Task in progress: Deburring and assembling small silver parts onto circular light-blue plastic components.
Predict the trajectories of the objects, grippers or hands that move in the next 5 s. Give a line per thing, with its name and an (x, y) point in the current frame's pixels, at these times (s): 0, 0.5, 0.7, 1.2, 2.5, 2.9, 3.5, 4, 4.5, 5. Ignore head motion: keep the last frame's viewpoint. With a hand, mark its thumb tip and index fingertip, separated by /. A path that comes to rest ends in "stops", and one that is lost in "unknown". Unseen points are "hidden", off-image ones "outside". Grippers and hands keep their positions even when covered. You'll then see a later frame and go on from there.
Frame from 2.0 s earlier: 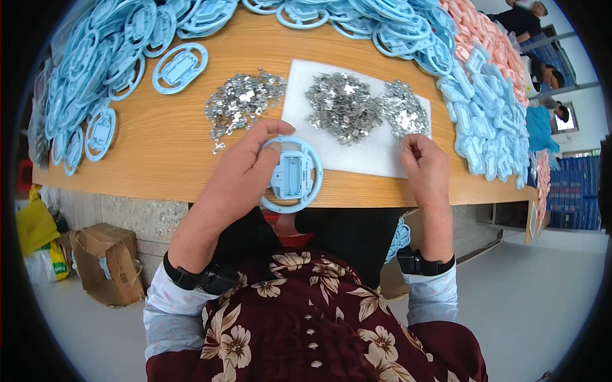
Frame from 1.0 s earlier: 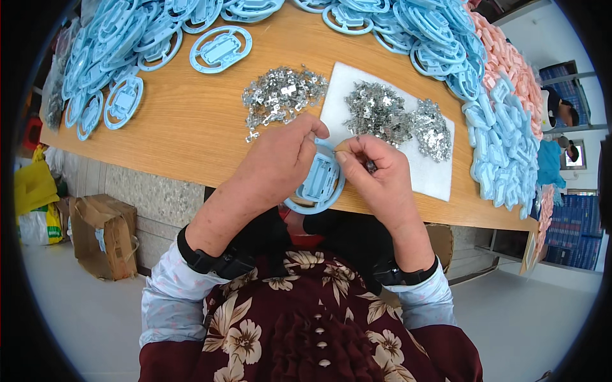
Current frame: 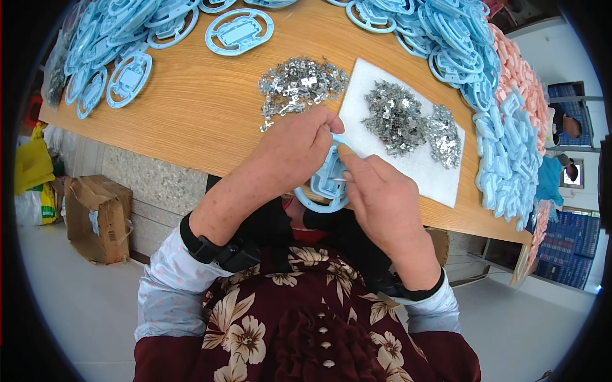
light-blue plastic steering wheel shell: (323, 174) (329, 174) (326, 173) (328, 174) (322, 176) (344, 191) (346, 181) (345, 185) (356, 206) (363, 199)
small screwdriver: hidden hidden hidden hidden hidden (387, 160) (402, 180) (399, 167) (414, 173) (435, 198)
left hand: (326, 127)/(331, 129) (327, 128)/(333, 129) (326, 128)/(334, 129) (328, 127)/(334, 130) (325, 126)/(332, 128) (341, 150)/(354, 149) (366, 175)/(380, 173) (362, 185)/(381, 186) (374, 201)/(385, 206) (358, 184)/(364, 153)
right hand: (345, 178)/(349, 162) (369, 177)/(354, 152) (365, 175)/(350, 150) (365, 178)/(352, 150) (362, 179)/(350, 153) (380, 171)/(368, 166) (385, 177)/(386, 157) (384, 177)/(373, 167) (386, 193)/(382, 181) (397, 203)/(390, 192)

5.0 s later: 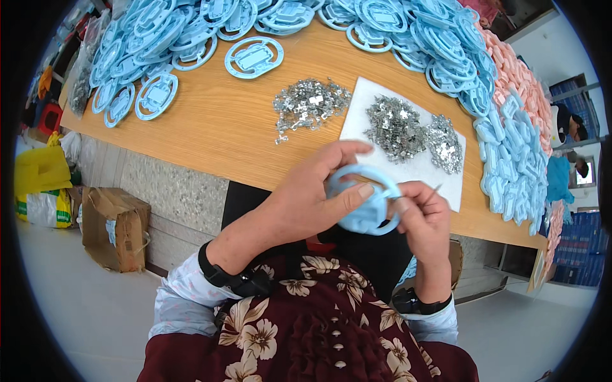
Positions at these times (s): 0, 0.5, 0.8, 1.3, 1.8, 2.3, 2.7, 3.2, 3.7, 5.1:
light-blue plastic steering wheel shell: (364, 200) (272, 217) (273, 217) (302, 202) (333, 189) (334, 181) (336, 183) (338, 185) (338, 190) (333, 189)
small screwdriver: (431, 195) (278, 141) (320, 150) (366, 146) (388, 136) (375, 167) (364, 163) (376, 158) (392, 163) (385, 177)
small silver metal contact: hidden hidden hidden (322, 151) (355, 144) hidden hidden hidden hidden hidden
left hand: (358, 185)/(364, 159) (274, 185)/(283, 185) (273, 174)/(283, 178) (312, 158)/(316, 166) (339, 152)/(343, 156) (325, 151)/(332, 144) (328, 153)/(333, 144) (332, 156)/(337, 146) (329, 159)/(346, 151) (343, 165)/(368, 176)
right hand: (396, 202)/(390, 193) (281, 148)/(288, 138) (298, 154)/(303, 144) (330, 161)/(335, 155) (364, 151)/(361, 158) (361, 175)/(367, 173) (360, 175)/(368, 173) (360, 172)/(371, 172) (367, 176)/(360, 174) (351, 179)/(361, 160)

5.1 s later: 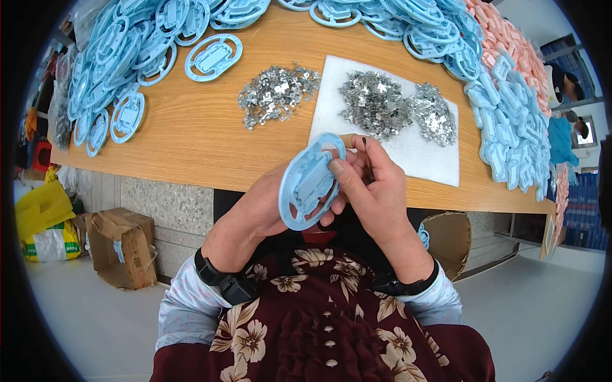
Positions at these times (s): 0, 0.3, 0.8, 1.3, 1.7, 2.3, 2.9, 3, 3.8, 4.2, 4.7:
light-blue plastic steering wheel shell: (312, 181) (308, 176) (348, 194) (447, 248) hidden hidden hidden hidden hidden hidden hidden
light-blue plastic steering wheel shell: (213, 57) (213, 57) (213, 57) (213, 57) (202, 46) (240, 183) (262, 197) (261, 194) (260, 176) (260, 188) (260, 182)
small screwdriver: (368, 160) (359, 157) hidden hidden hidden (287, 110) (306, 110) (306, 110) (310, 123) (301, 126) (322, 123)
left hand: (317, 155)/(349, 162) (314, 147)/(347, 152) (361, 171)/(382, 170) (251, 100)/(251, 83) (189, 52)/(189, 44) (219, 150)/(239, 136) (262, 161)/(271, 161) (261, 156)/(270, 157) (265, 132)/(265, 138) (271, 145)/(271, 150) (266, 138)/(271, 146)
right hand: (329, 169)/(340, 145) (327, 176)/(346, 139) (370, 185)/(370, 166) (467, 249)/(466, 251) (472, 202)/(463, 199) (292, 122)/(290, 109) (301, 123)/(300, 111) (301, 123)/(300, 111) (303, 135)/(302, 122) (293, 141)/(293, 130) (296, 138)/(300, 130)

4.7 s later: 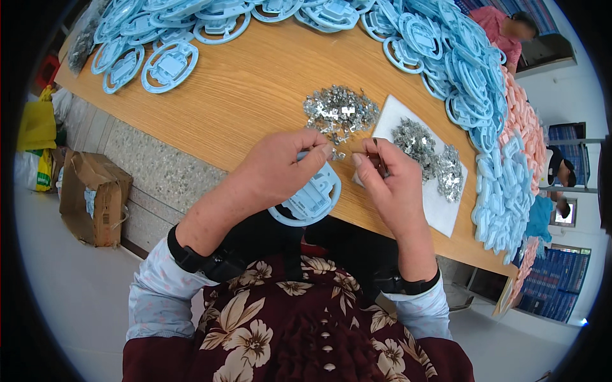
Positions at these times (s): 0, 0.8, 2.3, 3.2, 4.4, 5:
light-blue plastic steering wheel shell: (305, 191) (323, 162) (321, 191) (320, 190) (323, 192) (322, 185)
small screwdriver: (380, 159) hidden (352, 177) (365, 181) (369, 175) (369, 181)
small silver metal contact: (338, 154) (352, 181) hidden hidden hidden hidden
left hand: (327, 153)/(323, 161) (313, 109)/(328, 122) (335, 154)/(329, 151) (321, 162)/(331, 151) (331, 168)/(333, 146) (321, 168)/(330, 151)
right hand: (353, 162)/(357, 156) (361, 179)/(359, 176) (348, 185)/(354, 180) (354, 186)/(356, 175) (367, 182)/(365, 168) (369, 191)/(368, 177)

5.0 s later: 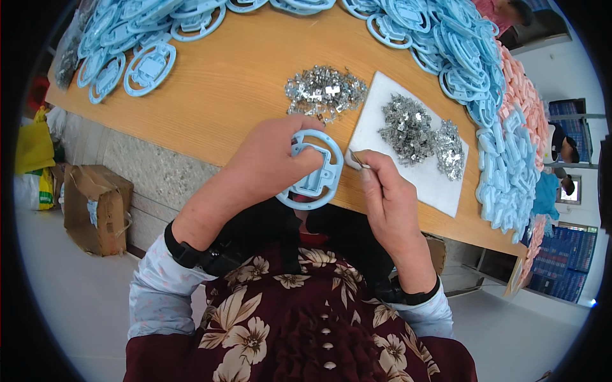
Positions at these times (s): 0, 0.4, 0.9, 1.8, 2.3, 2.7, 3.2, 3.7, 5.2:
light-blue plastic steering wheel shell: (310, 170) (325, 171) (308, 159) (353, 165) (347, 194) (348, 199) (349, 198) (360, 204) (351, 176)
small screwdriver: (361, 162) (377, 132) (344, 154) (400, 197) (445, 178) (434, 168) (430, 183) (402, 182) (384, 161)
left hand: (308, 152)/(318, 134) (310, 143)/(330, 130) (312, 141)/(331, 131) (328, 161)/(332, 128) (353, 173)/(356, 161) (355, 179)/(360, 168) (360, 174)/(364, 162) (379, 169)/(374, 181) (360, 164)/(358, 149)
right hand: (361, 173)/(359, 159) (379, 151)/(367, 142) (346, 164)/(343, 149) (367, 201)/(375, 184) (437, 173)/(438, 165) (427, 173)/(428, 169) (425, 180)/(428, 170) (389, 177)/(395, 169) (376, 175)/(384, 174)

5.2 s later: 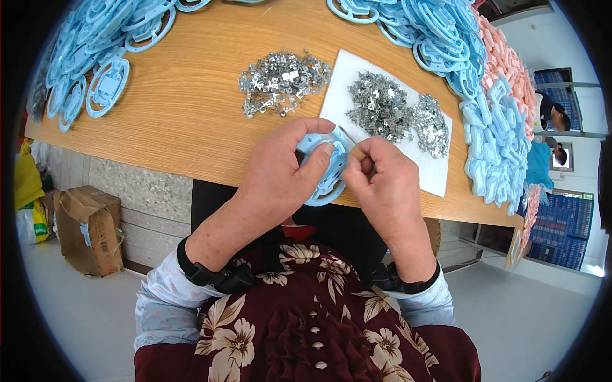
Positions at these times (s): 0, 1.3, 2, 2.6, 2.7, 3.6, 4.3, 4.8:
light-blue plastic steering wheel shell: (320, 166) (329, 195) (305, 181) (286, 207) (281, 193) (330, 191) (351, 196) (332, 173)
small screwdriver: (356, 145) (384, 148) (365, 155) (341, 124) (339, 117) (419, 144) (402, 173) (374, 165)
left hand: (328, 152)/(325, 135) (318, 170)/(334, 152) (310, 148)/(337, 169) (267, 183)/(283, 161) (262, 178)/(271, 153) (328, 174)/(332, 150) (364, 165)/(362, 173) (326, 141)/(336, 128)
right hand: (348, 162)/(357, 159) (364, 167)/(350, 172) (332, 165)/(339, 156) (325, 132)/(329, 123) (324, 122)/(330, 113) (410, 144)/(415, 138) (375, 171)/(379, 163) (353, 166)/(360, 157)

